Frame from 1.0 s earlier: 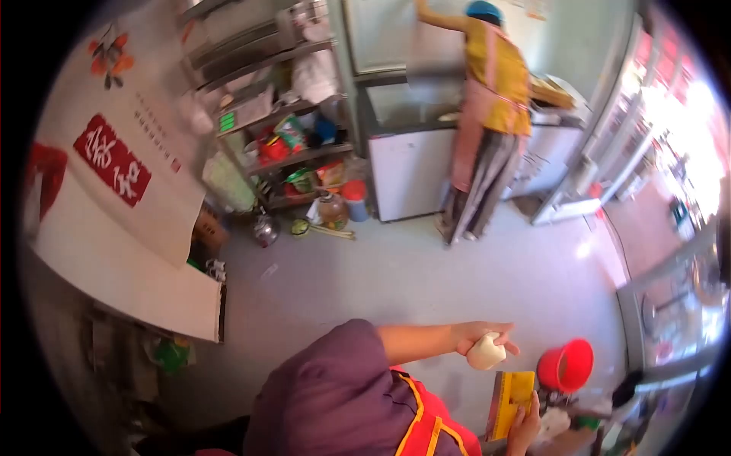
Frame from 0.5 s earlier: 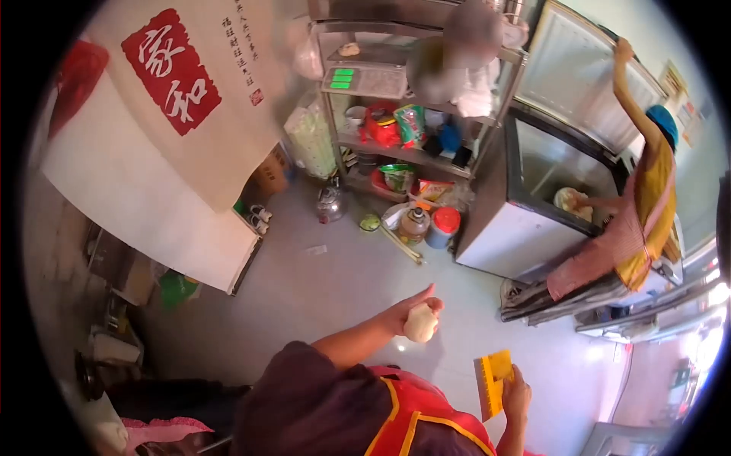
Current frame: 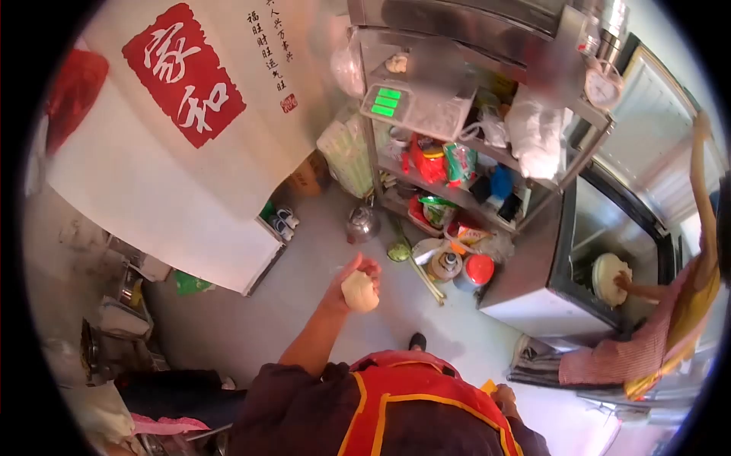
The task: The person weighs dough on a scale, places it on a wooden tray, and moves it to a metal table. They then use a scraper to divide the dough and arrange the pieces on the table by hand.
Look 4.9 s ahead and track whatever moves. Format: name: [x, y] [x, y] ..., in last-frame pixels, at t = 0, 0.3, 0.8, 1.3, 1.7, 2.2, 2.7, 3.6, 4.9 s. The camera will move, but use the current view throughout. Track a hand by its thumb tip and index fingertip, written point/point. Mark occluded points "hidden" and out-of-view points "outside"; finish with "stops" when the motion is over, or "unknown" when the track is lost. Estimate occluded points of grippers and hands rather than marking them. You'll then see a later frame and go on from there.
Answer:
smooth dough ball: [360, 292] [349, 224] [367, 104] [415, 71] [431, 76] [431, 76] [431, 76] [437, 80] [460, 340]
yellow dough scraper: [489, 389] [491, 327] [463, 323] [455, 296] [451, 335] [455, 322] [452, 331] [432, 337] [357, 442]
left hand: [356, 257]/[372, 264] [353, 189]/[361, 190] [369, 80]/[372, 85] [406, 51]/[411, 54] [405, 65]/[403, 53] [388, 38]/[393, 38] [394, 49]/[390, 49] [434, 76]/[432, 69] [482, 333]/[475, 343]
right hand: [492, 392]/[496, 387] [500, 317]/[504, 312] [468, 327]/[476, 326] [464, 298]/[472, 298] [454, 341]/[462, 343] [464, 328]/[473, 329] [457, 338]/[464, 340] [444, 341]/[452, 344] [360, 448]/[362, 449]

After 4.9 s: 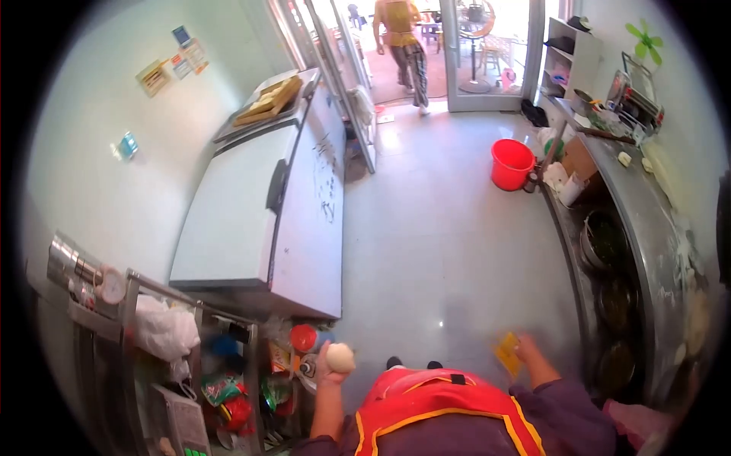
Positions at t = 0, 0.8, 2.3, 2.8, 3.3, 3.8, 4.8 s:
smooth dough ball: [339, 358] [442, 103] [643, 169] [647, 169] [647, 169] [641, 167] [638, 169]
yellow dough scraper: [509, 355] [575, 329] [656, 238] [654, 224] [656, 220] [655, 213] [714, 251]
left hand: [324, 341]/[336, 343] [434, 98]/[444, 99] [643, 166]/[643, 169] [629, 162]/[630, 156] [644, 175]/[647, 166] [638, 172]/[643, 165] [661, 202]/[658, 205]
right hand: [512, 348]/[514, 344] [588, 328]/[592, 325] [662, 242]/[665, 246] [662, 229]/[664, 232] [663, 223]/[666, 227] [663, 217]/[666, 221] [717, 254]/[719, 258]

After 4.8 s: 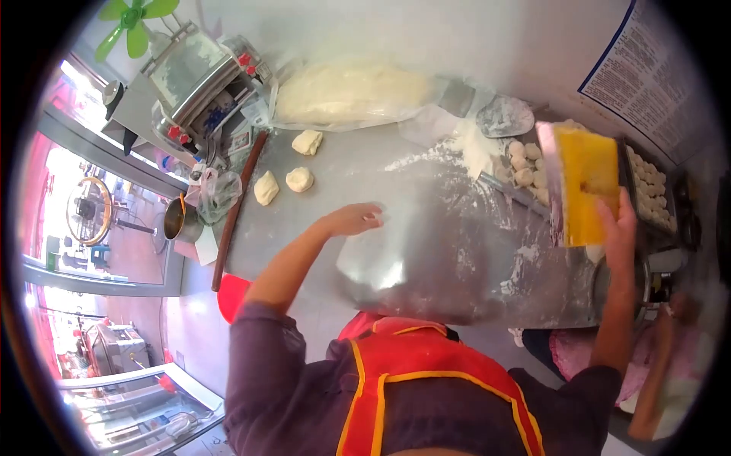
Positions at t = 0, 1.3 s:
yellow dough scraper: [579, 186] [420, 222]
left hand: [378, 223]/[378, 214] [288, 285]/[294, 284]
right hand: [600, 202]/[603, 188] [433, 218]/[433, 209]

